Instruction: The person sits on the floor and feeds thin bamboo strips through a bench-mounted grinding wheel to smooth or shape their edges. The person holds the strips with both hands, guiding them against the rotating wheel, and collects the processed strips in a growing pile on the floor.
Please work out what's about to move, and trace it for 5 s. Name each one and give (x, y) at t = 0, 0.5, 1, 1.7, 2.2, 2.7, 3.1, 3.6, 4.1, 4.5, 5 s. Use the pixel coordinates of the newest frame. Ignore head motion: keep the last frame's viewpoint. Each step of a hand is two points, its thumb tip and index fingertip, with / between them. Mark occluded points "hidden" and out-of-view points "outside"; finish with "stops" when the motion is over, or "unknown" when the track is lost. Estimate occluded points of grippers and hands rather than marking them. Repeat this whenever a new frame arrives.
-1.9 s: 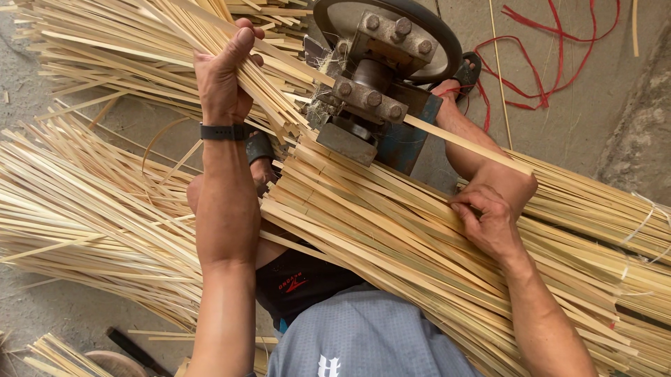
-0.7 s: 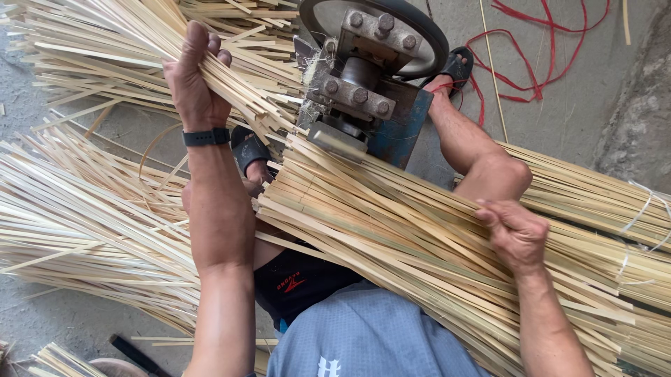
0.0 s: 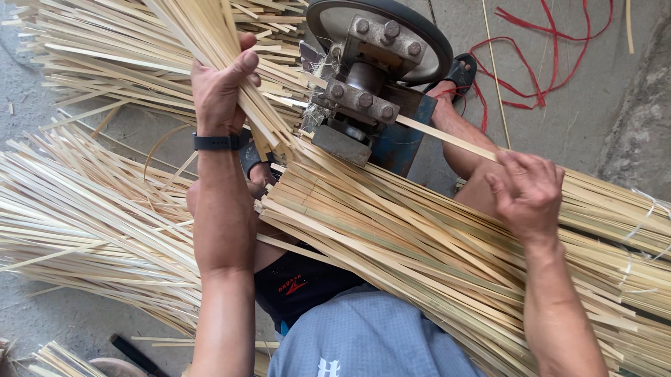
thick bunch of bamboo strips: (218, 58) (225, 54) (194, 56) (230, 52) (200, 54) (227, 50) (200, 51) (218, 55) (229, 56) (197, 55) (225, 58)
bamboo strip: (488, 155) (303, 66) hidden hidden hidden hidden hidden hidden hidden hidden hidden
bamboo strip: hidden (488, 205) (498, 162) (246, 37) hidden hidden hidden hidden hidden hidden hidden
bamboo strip: hidden hidden hidden (533, 197) (488, 153) (283, 56) hidden hidden hidden hidden hidden
bamboo strip: hidden hidden hidden hidden hidden hidden (532, 206) (474, 150) (281, 62) hidden hidden
bamboo strip: hidden hidden hidden hidden hidden hidden hidden hidden (475, 201) (550, 197) (423, 126)
left hand: (249, 53)/(239, 37) (245, 36)/(248, 28) (192, 30)/(203, 33) (247, 36)/(253, 30) (207, 38)/(205, 19) (239, 34)/(244, 24) (194, 28)/(209, 31) (246, 45)/(232, 26) (254, 44)/(251, 33) (193, 32)/(208, 33) (250, 46)/(243, 28)
right hand: (486, 176)/(497, 161) (482, 210)/(483, 204) (479, 164)/(483, 152) (540, 198)/(543, 199) (472, 175)/(485, 155) (461, 206)/(461, 198) (537, 206)/(543, 209) (491, 172)/(499, 156) (469, 203)/(471, 198) (557, 198)/(557, 199) (462, 183)/(466, 170)

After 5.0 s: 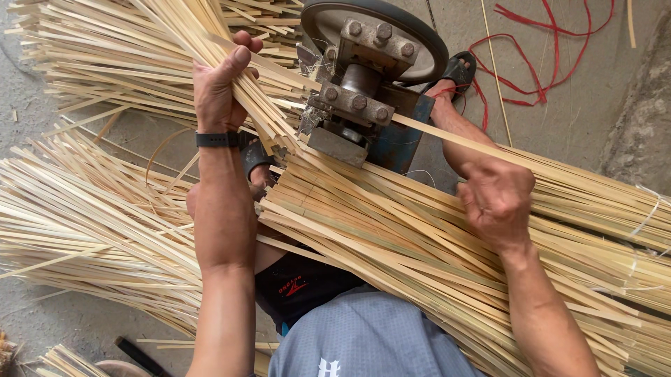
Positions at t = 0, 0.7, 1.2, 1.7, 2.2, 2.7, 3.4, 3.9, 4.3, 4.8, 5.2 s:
thick bunch of bamboo strips: (220, 63) (217, 60) (209, 60) (222, 61) (199, 58) (219, 60) (194, 59) (209, 63) (222, 62) (181, 88) (69, 224)
bamboo strip: hidden (496, 204) (516, 174) (318, 86) (215, 49) hidden hidden hidden hidden hidden hidden
bamboo strip: hidden hidden hidden hidden (531, 183) (364, 103) hidden hidden hidden hidden hidden
bamboo strip: hidden hidden hidden hidden hidden hidden (519, 201) (481, 153) (319, 88) (244, 72) hidden
left hand: (243, 50)/(237, 33) (224, 35)/(229, 33) (219, 45)/(199, 18) (236, 48)/(233, 30) (199, 39)/(209, 38) (232, 45)/(234, 29) (193, 39)/(206, 38) (227, 51)/(216, 27) (237, 51)/(236, 38) (210, 54)/(220, 48) (93, 193)/(89, 194)
right hand: (460, 182)/(464, 170) (499, 204)/(499, 207) (519, 170)/(519, 179) (455, 206)/(455, 202) (534, 181)/(537, 187) (446, 197)/(449, 188) (527, 200)/(533, 201) (489, 167)/(498, 154) (450, 211)/(448, 208) (449, 207)/(449, 204) (444, 204)/(445, 203)

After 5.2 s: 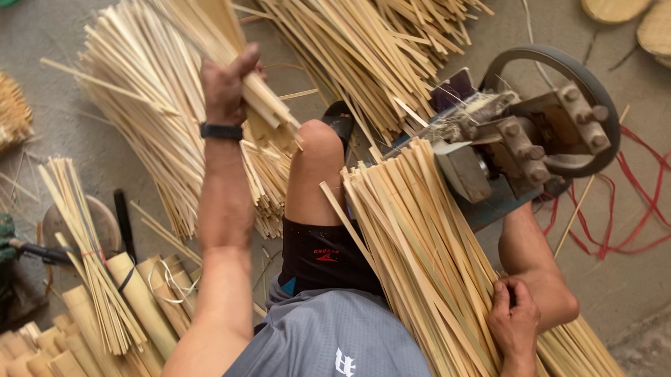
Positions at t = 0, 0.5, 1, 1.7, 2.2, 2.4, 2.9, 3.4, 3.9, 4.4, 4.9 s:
thick bunch of bamboo strips: (225, 63) (172, 108) (200, 72) hidden hidden hidden hidden hidden hidden hidden hidden
thin bunch of bamboo strips: hidden hidden hidden hidden hidden hidden (467, 57) (461, 55) (458, 48) (467, 59) (455, 47)
bamboo strip: hidden hidden (580, 329) (551, 202) (481, 37) hidden hidden hidden hidden hidden hidden
bamboo strip: hidden hidden hidden hidden (587, 333) (613, 335) (561, 200) (487, 37) hidden hidden hidden
bamboo strip: hidden hidden hidden hidden hidden hidden hidden (603, 339) (556, 199) (491, 38) hidden
left hand: (252, 52)/(245, 49) (216, 137)/(169, 129) (362, 47)/(347, 11) (496, 57)/(501, 43) (485, 36)/(497, 27) (466, 14)/(480, 3) (497, 38)/(497, 44) (484, 22)/(499, 32) (474, 9)/(485, 21) (490, 27)/(501, 37) (460, 9)/(480, 13)
right hand: (501, 282)/(500, 281) (509, 282)/(512, 285) (595, 332)/(599, 340) (553, 287)/(582, 278) (580, 335)/(595, 332) (607, 344)/(622, 343) (515, 290)/(530, 280) (612, 338)/(610, 345) (524, 287)/(533, 278) (511, 292)/(504, 289) (540, 311)/(541, 309)

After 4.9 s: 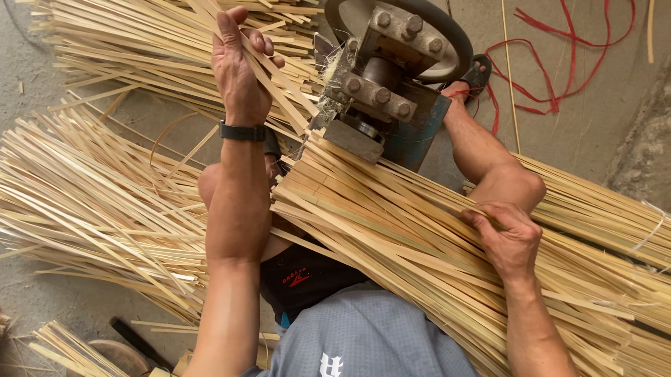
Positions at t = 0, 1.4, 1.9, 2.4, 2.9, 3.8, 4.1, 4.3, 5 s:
thin bunch of bamboo strips: (246, 52) (241, 54) (251, 51) (253, 53) (224, 52) (239, 53) (222, 49) (235, 54) (252, 51)
bamboo strip: (482, 214) (252, 36) hidden hidden hidden hidden hidden hidden hidden
bamboo strip: hidden (540, 206) (440, 127) (277, 36) hidden hidden hidden hidden hidden
bamboo strip: hidden hidden hidden (493, 207) (526, 179) (253, 31) hidden hidden hidden
bamboo strip: hidden hidden hidden hidden hidden (528, 215) (538, 189) (492, 154) (258, 34)
left hand: (219, 23)/(243, 12) (220, 20)/(246, 17) (247, 25)/(259, 24) (246, 21)/(263, 21) (190, 25)/(218, 19) (223, 16)/(245, 17) (187, 24)/(214, 18) (216, 23)/(239, 23) (247, 21)/(259, 26)
right hand: (474, 211)/(474, 208) (549, 204)/(551, 204) (471, 184)/(480, 171) (486, 214)/(486, 209) (522, 176)/(527, 185) (537, 215)/(534, 219) (541, 188)/(545, 196) (489, 166)/(498, 147) (525, 208)/(526, 218)

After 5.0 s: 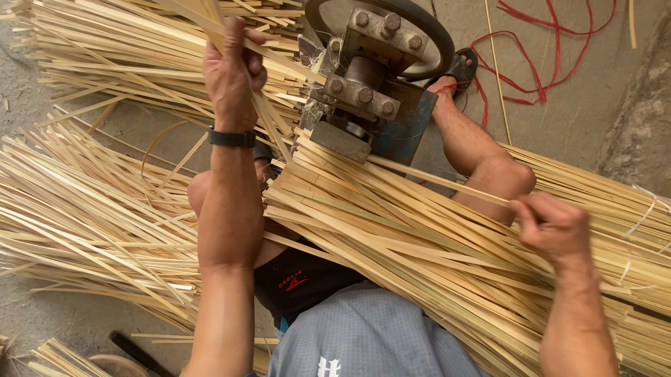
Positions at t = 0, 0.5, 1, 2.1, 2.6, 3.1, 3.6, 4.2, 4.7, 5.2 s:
thin bunch of bamboo strips: (236, 58) (214, 57) (243, 57) (240, 58) (211, 55) (240, 56) (240, 57) (228, 62) (242, 58) (212, 55)
bamboo strip: (514, 205) (481, 148) (300, 60) hidden hidden hidden hidden hidden hidden hidden
bamboo strip: hidden hidden (487, 208) (334, 77) hidden hidden hidden hidden hidden hidden
bamboo strip: hidden hidden hidden hidden (537, 180) (405, 116) (237, 37) hidden hidden hidden
bamboo strip: hidden hidden hidden hidden hidden hidden (510, 206) (409, 117) (263, 43) hidden
bamboo strip: hidden hidden hidden hidden hidden hidden hidden hidden (489, 207) (531, 178)
left hand: (229, 28)/(243, 33) (188, 33)/(211, 28) (243, 26)/(252, 31) (238, 27)/(249, 34) (180, 24)/(206, 24) (249, 32)/(249, 28) (244, 28)/(251, 29) (225, 36)/(229, 32) (244, 27)/(248, 27) (194, 26)/(208, 25)
right hand: (517, 202)/(519, 211) (479, 157)/(487, 142) (460, 200)/(463, 198) (447, 198)/(445, 198) (547, 181)/(546, 185) (437, 211)/(441, 197) (504, 204)/(504, 203) (448, 182)/(453, 170) (485, 209)/(486, 208) (534, 172)/(536, 177)

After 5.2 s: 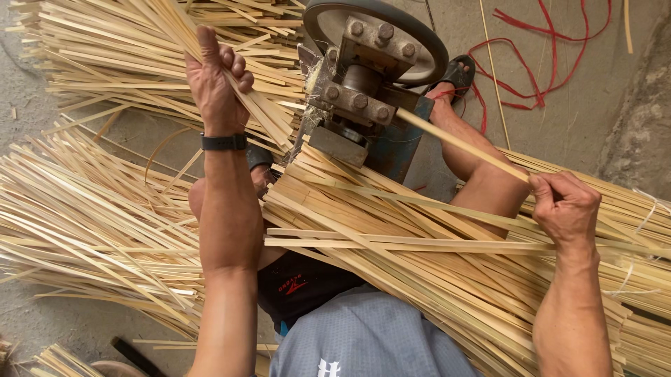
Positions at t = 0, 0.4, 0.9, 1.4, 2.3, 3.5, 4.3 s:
thin bunch of bamboo strips: (215, 63) (233, 65) (241, 66) (181, 65) (222, 63) (232, 68) (231, 63)
bamboo strip: (529, 180) (453, 143) (279, 66) hidden hidden hidden hidden
bamboo strip: hidden hidden (516, 190) (488, 159) (233, 49) hidden hidden
bamboo strip: hidden hidden hidden hidden (520, 207) (232, 46) hidden
bamboo strip: hidden hidden hidden hidden hidden (535, 184) (334, 85)
left hand: (198, 36)/(211, 34) (235, 39)/(238, 35) (239, 37)/(245, 35) (150, 43)/(162, 30) (212, 31)/(218, 27) (235, 37)/(241, 36) (234, 37)/(235, 28)
right hand: (533, 174)/(535, 180) (455, 176)/(463, 155) (509, 193)/(514, 185) (473, 170)/(486, 149) (525, 207)/(526, 208) (516, 186)/(525, 172) (451, 202)/(449, 202)

